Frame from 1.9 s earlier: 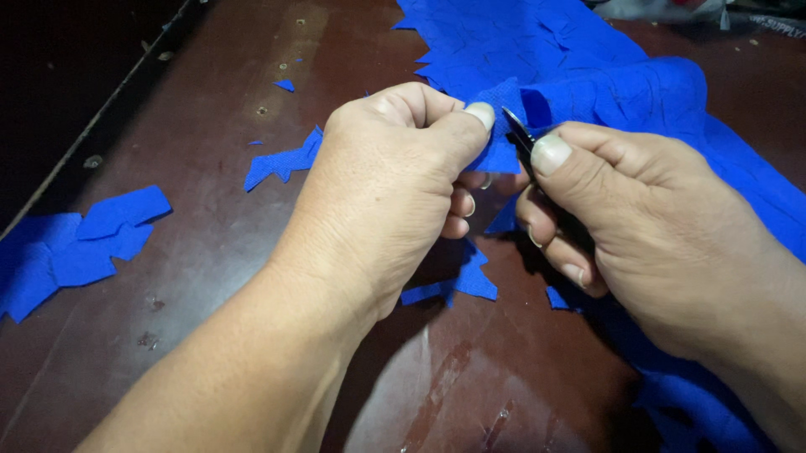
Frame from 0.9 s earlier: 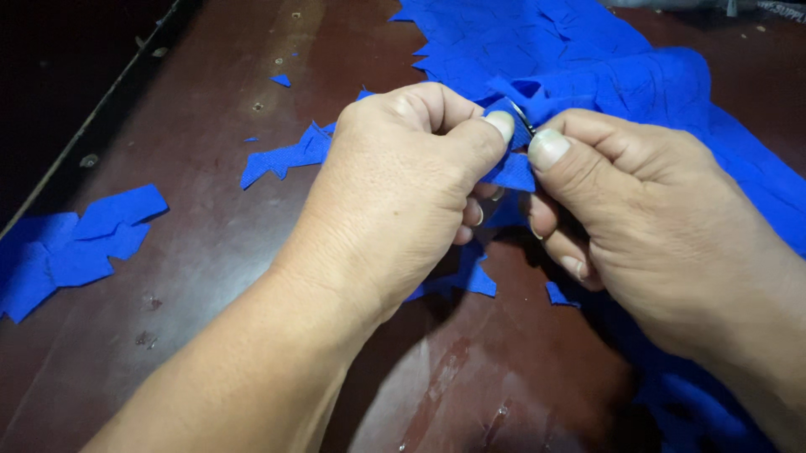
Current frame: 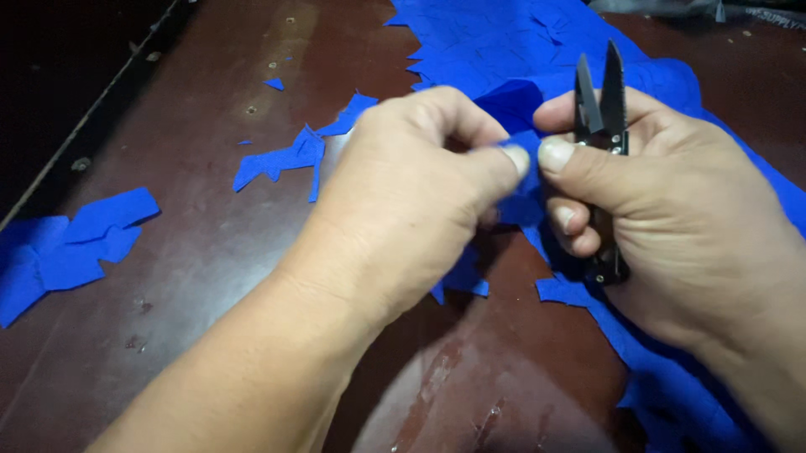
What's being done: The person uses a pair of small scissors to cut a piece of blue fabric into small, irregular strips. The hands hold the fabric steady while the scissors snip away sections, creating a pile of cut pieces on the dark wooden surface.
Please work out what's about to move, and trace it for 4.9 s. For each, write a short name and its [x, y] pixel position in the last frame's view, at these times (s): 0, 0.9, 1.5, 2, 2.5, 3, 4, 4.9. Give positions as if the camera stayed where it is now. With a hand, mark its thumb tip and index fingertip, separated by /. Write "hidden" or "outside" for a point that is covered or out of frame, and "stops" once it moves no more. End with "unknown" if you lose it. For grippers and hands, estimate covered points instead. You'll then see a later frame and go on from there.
small black scissors: [602, 151] [530, 181] [550, 178] [559, 160] [623, 139] [599, 112] [685, 117] [716, 103]
large blue fabric sheet: [636, 82] [636, 82] [636, 82] [636, 82] [577, 150] [565, 134] [594, 164] [588, 151]
small blue fabric piece: [524, 176] [464, 118] [466, 116] [284, 124] [231, 195] stops
left hand: [513, 162]/[504, 175] [451, 92]/[439, 92] [450, 93]/[438, 95] [245, 122]/[288, 88] [463, 157]/[438, 150] [590, 278]/[534, 233] [547, 171]/[515, 166] [518, 134]/[482, 95]
right hand: [540, 155]/[550, 120] [525, 133]/[478, 180] [535, 121]/[499, 165] [537, 140]/[498, 143] [593, 161]/[616, 132] [572, 141]/[581, 108] [645, 131]/[662, 98] [674, 117]/[697, 90]

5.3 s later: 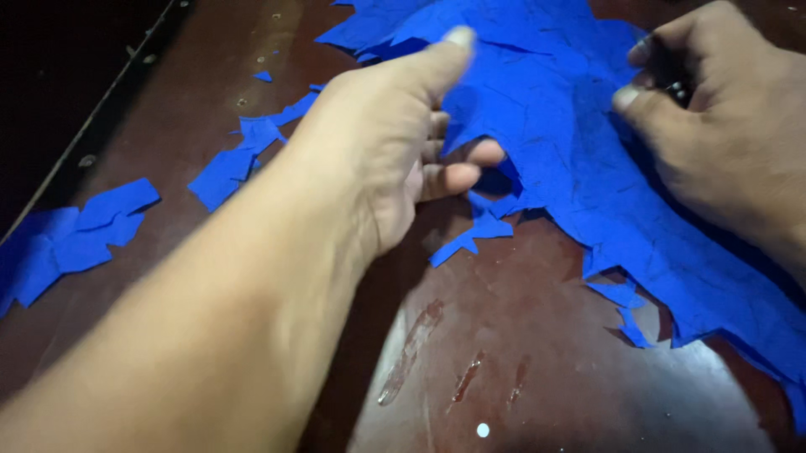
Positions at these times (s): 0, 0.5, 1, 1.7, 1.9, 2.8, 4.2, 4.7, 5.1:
small black scissors: [667, 73] [660, 76] [647, 91] [665, 203] [667, 206] [639, 234] [640, 232] [633, 235] [632, 235]
large blue fabric sheet: [560, 126] [564, 109] [559, 85] [597, 40] [597, 33] [608, 42] [622, 56] [619, 59] [622, 64]
left hand: [466, 28]/[464, 84] [498, 110]/[488, 123] [508, 135]/[486, 115] [527, 105]/[494, 107] [528, 84]/[514, 104] [563, 89]/[523, 92] [576, 91]/[514, 93] [580, 95]/[517, 83] [579, 104]/[515, 100]
right hand: [626, 87]/[647, 51] [630, 99]/[651, 63] [615, 113]/[636, 90] [663, 113]/[597, 136] [665, 120]/[590, 144] [617, 153]/[549, 184] [635, 145]/[569, 187] [622, 149]/[571, 187] [617, 154]/[579, 184]

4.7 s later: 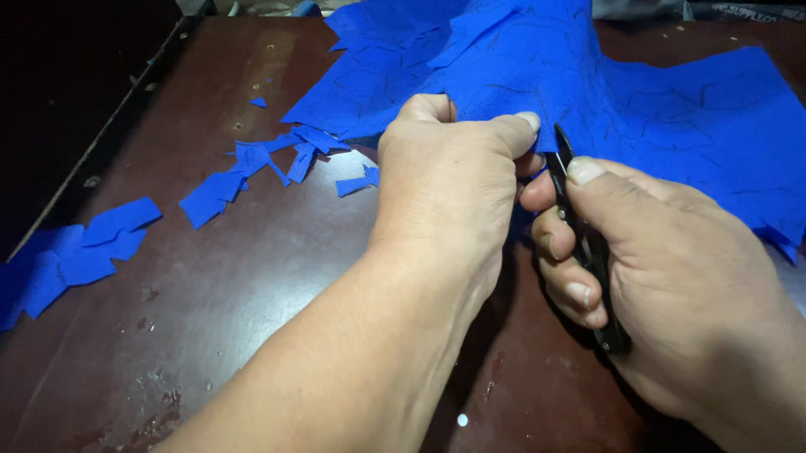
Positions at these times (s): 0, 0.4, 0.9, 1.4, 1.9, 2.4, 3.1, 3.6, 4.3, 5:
small black scissors: [584, 239] [584, 239] [583, 240] [583, 238] [583, 239] [587, 226] [581, 227] [579, 228] [583, 241] [670, 216]
large blue fabric sheet: [560, 91] [562, 95] [559, 94] [560, 91] [563, 89] [564, 88] [556, 86] [555, 85] [554, 86] [538, 121]
left hand: [532, 120]/[480, 109] [531, 127]/[478, 125] [529, 119]/[480, 119] [532, 127]/[473, 125] [534, 129]/[484, 113] [538, 129]/[487, 134] [537, 142]/[491, 125] [542, 151]/[491, 134] [534, 142]/[485, 136] [454, 115]/[404, 103]
right hand: [572, 165]/[531, 198] [569, 169]/[538, 195] [566, 168]/[538, 203] [568, 166]/[538, 199] [564, 171]/[539, 197] [570, 154]/[541, 185] [564, 154]/[537, 189] [561, 153]/[553, 217] [571, 160]/[542, 244] [647, 142]/[612, 179]

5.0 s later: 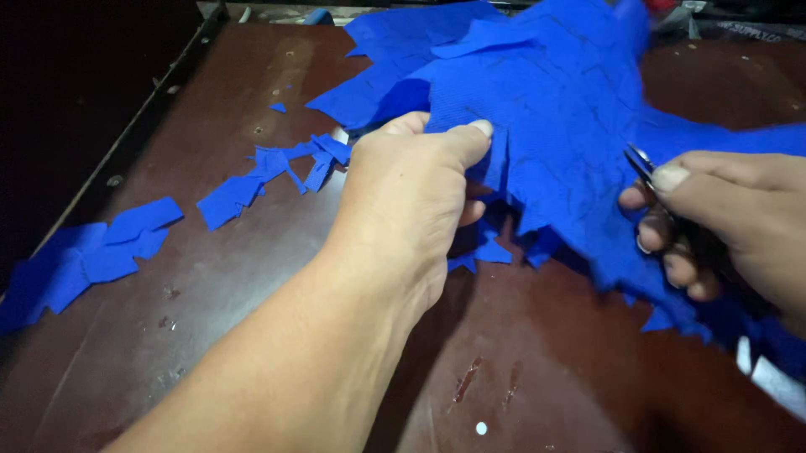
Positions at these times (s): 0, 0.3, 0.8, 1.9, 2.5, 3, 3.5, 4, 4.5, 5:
small black scissors: [693, 230] [607, 206] [598, 209] [551, 190] [545, 198] [544, 197] [539, 192] [537, 194] [535, 187] [527, 187]
large blue fabric sheet: [567, 132] [555, 117] [539, 121] [503, 115] [503, 115] [502, 115] [506, 111] [502, 114] [505, 105] [500, 105]
left hand: [487, 124]/[430, 110] [486, 130]/[471, 136] [468, 104]/[457, 110] [459, 110]/[430, 141] [469, 150]/[445, 144] [472, 155]/[450, 149] [475, 162]/[458, 140] [467, 160]/[444, 135] [461, 125]/[440, 147] [465, 129]/[441, 149]
right hand: [671, 157]/[633, 192] [561, 147]/[522, 197] [586, 144]/[544, 184] [518, 136]/[486, 188] [508, 147]/[487, 189] [506, 145]/[488, 189] [502, 137]/[491, 186] [498, 143]/[492, 187] [497, 137]/[499, 188] [487, 132]/[506, 185]

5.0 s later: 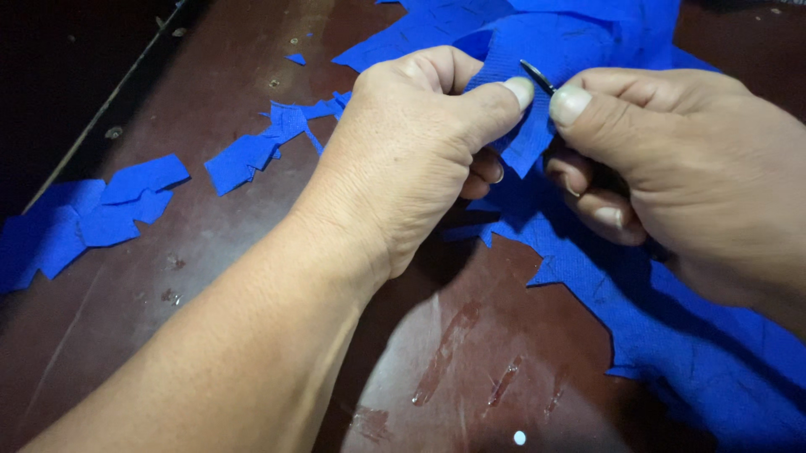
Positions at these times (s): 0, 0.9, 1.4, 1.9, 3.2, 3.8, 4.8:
small black scissors: [592, 164] [611, 150] [595, 152] [595, 145] [648, 176] [618, 164] [596, 184]
large blue fabric sheet: [579, 57] [581, 44] [578, 44] [572, 40] [646, 59] [612, 55] [601, 71]
notched blue fabric piece: hidden [506, 102] [520, 110] [517, 106] [530, 87] [506, 82] [511, 94]
left hand: [527, 87]/[495, 111] [517, 78]/[499, 103] [524, 89]/[499, 117] [514, 101]/[481, 122] [508, 85]/[476, 110] [508, 87]/[488, 107] [513, 101]/[504, 124]
right hand: [550, 93]/[566, 160] [568, 80]/[535, 143] [555, 82]/[576, 155] [556, 78]/[568, 151] [631, 104]/[561, 127] [602, 100]/[542, 116] [574, 103]/[544, 149]

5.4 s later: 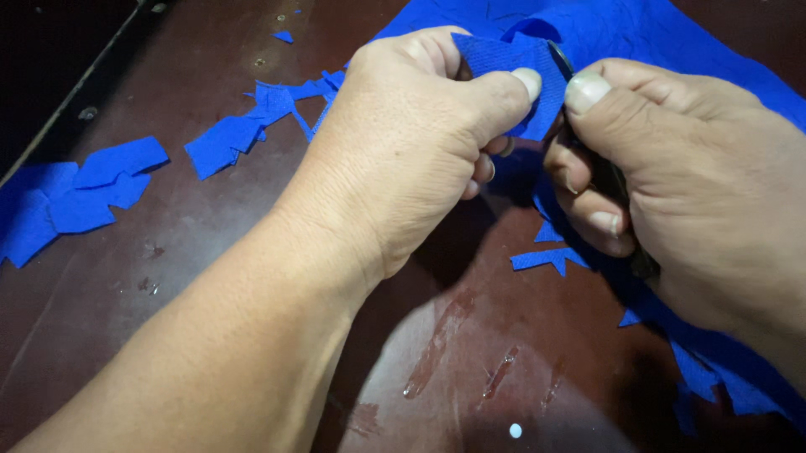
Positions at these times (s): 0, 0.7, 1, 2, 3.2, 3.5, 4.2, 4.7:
small black scissors: [600, 164] [624, 140] [660, 113] [588, 162] stops
large blue fabric sheet: [611, 44] [646, 26] [650, 45] stops
notched blue fabric piece: [519, 76] [540, 97] [579, 33] [506, 39] [510, 44] [508, 47] stops
left hand: [531, 79]/[500, 107] [519, 152]/[500, 137] [585, 74]/[514, 112] [509, 46]/[464, 87] [504, 68]/[466, 94] [512, 72]/[467, 95] [512, 75]/[485, 89] [527, 107]/[500, 87]
right hand: [570, 80]/[580, 145] [573, 87]/[566, 83] [572, 95]/[624, 70] [569, 79]/[521, 133] [567, 80]/[528, 136] [570, 80]/[525, 133] [566, 84]/[522, 136] [560, 85]/[535, 139]

